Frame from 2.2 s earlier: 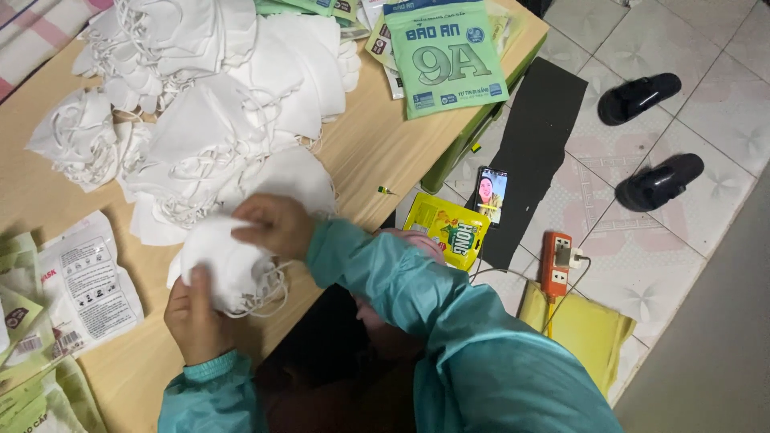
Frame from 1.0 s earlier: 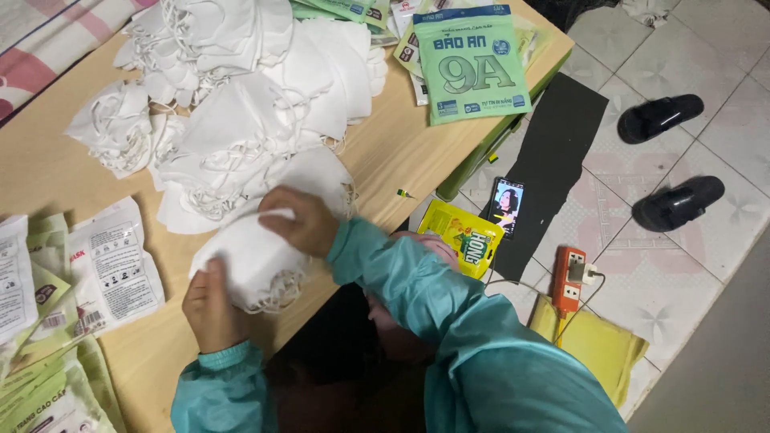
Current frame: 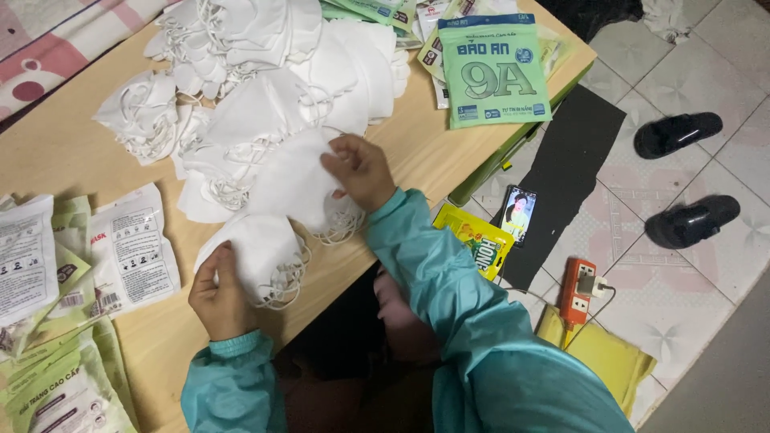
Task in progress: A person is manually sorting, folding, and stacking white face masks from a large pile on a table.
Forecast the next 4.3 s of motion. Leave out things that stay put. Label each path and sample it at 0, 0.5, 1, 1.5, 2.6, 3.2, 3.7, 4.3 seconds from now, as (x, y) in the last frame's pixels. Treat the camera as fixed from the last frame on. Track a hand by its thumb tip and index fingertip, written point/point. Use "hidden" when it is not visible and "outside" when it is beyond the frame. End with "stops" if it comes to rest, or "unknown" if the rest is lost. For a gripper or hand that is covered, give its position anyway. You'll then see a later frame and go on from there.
stack of white face masks: (255, 256) (259, 254) (258, 260) (267, 268) (263, 257) (258, 255) (259, 273) (246, 262)
left hand: (223, 252)/(222, 245) (244, 255)/(223, 246) (243, 260)/(194, 239) (214, 257)/(196, 249) (231, 257)/(181, 250) (243, 262)/(202, 243) (229, 268)/(205, 250) (183, 272)/(213, 264)
right hand: (327, 159)/(331, 149) (315, 176)/(321, 154) (330, 157)/(330, 156) (274, 207)/(274, 199) (329, 156)/(334, 151) (277, 235)/(273, 221) (279, 257)/(255, 226) (273, 276)/(260, 238)

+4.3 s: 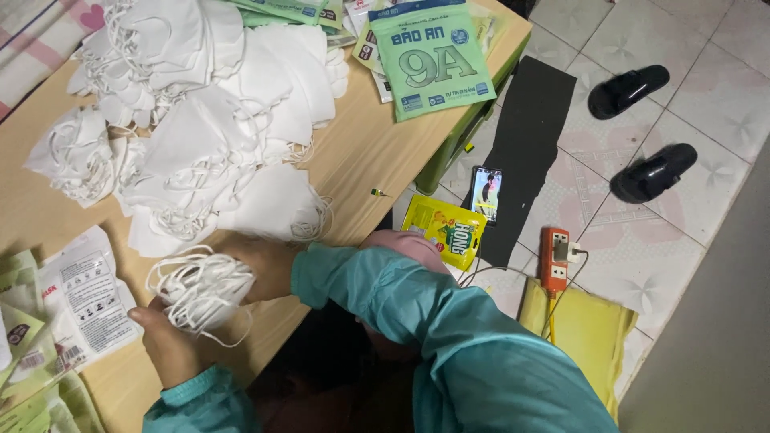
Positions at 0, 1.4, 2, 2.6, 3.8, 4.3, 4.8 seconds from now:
stack of white face masks: (202, 291) (222, 300) (201, 294) (203, 301) (220, 303) stops
left hand: (131, 313)/(170, 297) (256, 307)/(179, 262) (173, 299)/(170, 291) (149, 304)/(175, 288) (167, 286)/(206, 268) stops
right hand: (232, 301)/(214, 264) (243, 302)/(218, 278) (219, 275)/(203, 254) (214, 282)/(197, 267) (243, 264)/(226, 257) (241, 275)/(232, 264) (236, 268)/(226, 267)

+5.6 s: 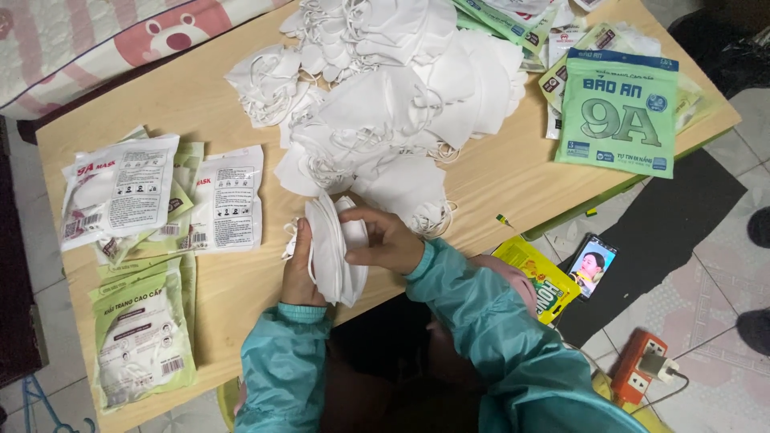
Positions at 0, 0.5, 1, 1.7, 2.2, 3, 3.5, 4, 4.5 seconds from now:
stack of white face masks: (334, 250) (337, 251) (339, 252) (343, 254) (343, 254) (343, 254) (338, 248) (328, 234) (334, 225)
left hand: (301, 221)/(325, 218) (302, 211)/(325, 219) (304, 216)/(324, 223) (305, 215)/(327, 229) (305, 209)/(329, 224) (303, 214)/(329, 227) (312, 221)/(314, 230) (325, 223)/(305, 223) (316, 223)/(312, 218)
right hand: (350, 262)/(341, 218) (363, 226)/(350, 219) (358, 228)/(348, 191) (360, 224)/(346, 209) (357, 231)/(347, 198) (359, 231)/(345, 215) (351, 240)/(350, 185) (401, 176)/(404, 149) (411, 173)/(419, 143)

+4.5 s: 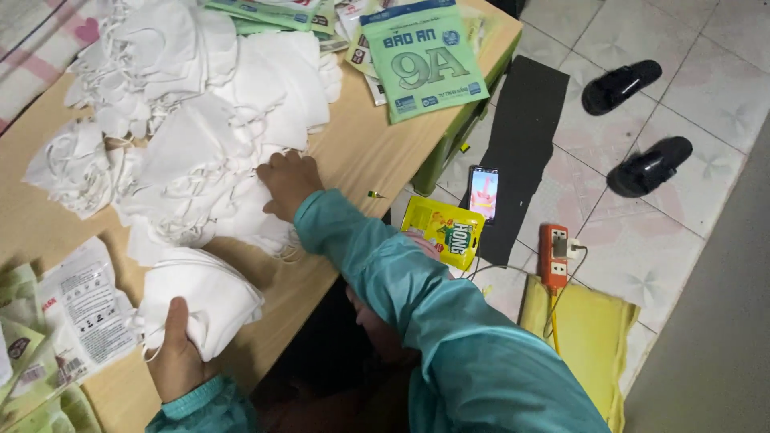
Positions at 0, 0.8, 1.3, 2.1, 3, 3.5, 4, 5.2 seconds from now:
stack of white face masks: (201, 298) (203, 296) (192, 300) (173, 296) (178, 305) (208, 295) (198, 309) outside
green Bao An 9A bag: (425, 61) (425, 61) (425, 61) (425, 61) (425, 61) (425, 61) (425, 61) (173, 257)
left hand: (173, 308)/(173, 302) (175, 309)/(172, 303) (170, 315)/(150, 302) (180, 304)/(149, 294) (200, 317)/(125, 301) (234, 308)/(186, 291) (217, 315)/(161, 309) outside
right hand: (271, 206)/(264, 174) (273, 193)/(259, 186) (232, 184)/(229, 171) (209, 289)/(203, 269) (224, 306)/(218, 272) (220, 314)/(195, 257) (238, 291)/(215, 250) (183, 290)/(144, 246)

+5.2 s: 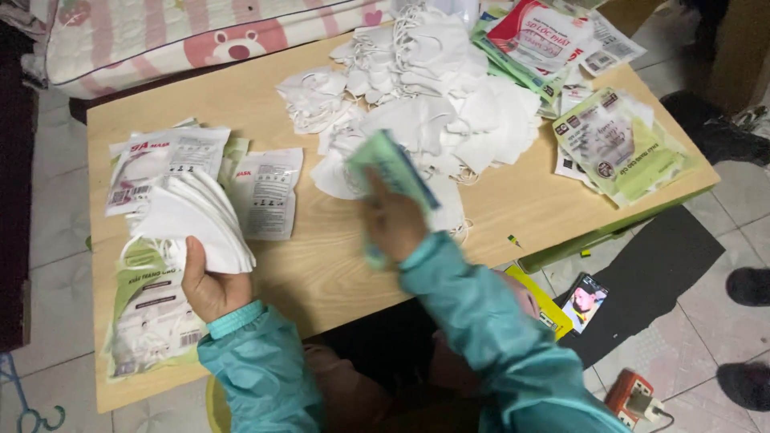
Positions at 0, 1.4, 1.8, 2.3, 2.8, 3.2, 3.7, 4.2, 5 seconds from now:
stack of white face masks: (195, 221) (449, 207) (400, 236) (369, 249) (359, 251) (368, 262) (369, 261) (361, 278) hidden
green Bao An 9A bag: (391, 183) (343, 214) (345, 240) (325, 246) (298, 248) (311, 253) (328, 253) (360, 243) (384, 264)
left hand: (189, 236)/(190, 222) (362, 216)/(351, 180) (361, 267)/(354, 251) (339, 265)/(336, 253) (321, 249)/(323, 241) (336, 260)/(331, 245) (356, 259)/(353, 242) (366, 272)/(368, 252) (401, 306)/(380, 280)
right hand: (372, 210)/(369, 166) (457, 228)/(460, 208) (420, 236)/(406, 226) (382, 243)/(373, 232) (376, 250)/(380, 226) (365, 271)/(370, 236) (370, 259)/(373, 243) (359, 264)/(362, 257) (341, 268)/(335, 260)

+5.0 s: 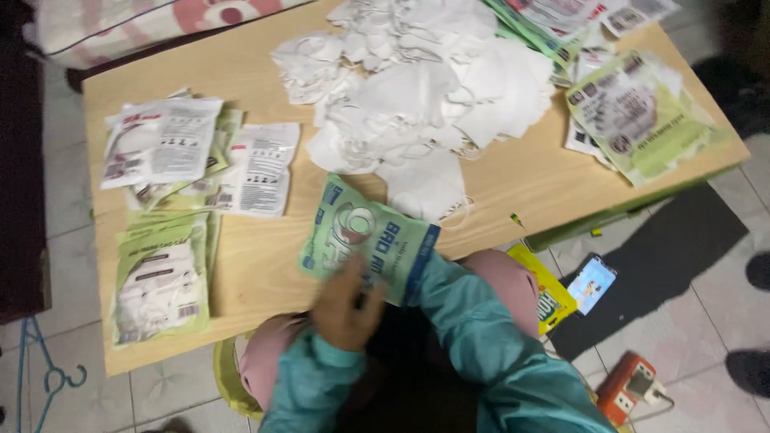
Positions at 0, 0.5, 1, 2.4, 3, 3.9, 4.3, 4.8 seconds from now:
green Bao An 9A bag: (367, 241) (325, 273) (103, 268) (219, 240) (219, 240) (219, 240) (219, 240) hidden
small stack of white face masks: hidden hidden hidden (384, 226) (371, 223) (378, 220) (363, 226) (354, 234)
left hand: (384, 284)/(361, 258) (308, 288)/(301, 262) (129, 318)/(109, 291) (350, 222)/(350, 209) (343, 215)/(348, 201) (344, 206)/(352, 212) (349, 216)/(316, 183) (340, 232)/(323, 206)
right hand: (333, 243)/(327, 235) (328, 274)/(320, 256) (368, 242)/(359, 219) (411, 191)/(418, 185) (434, 179)/(450, 156) (403, 208)/(407, 201) (490, 181)/(491, 173) (574, 300)/(588, 283)

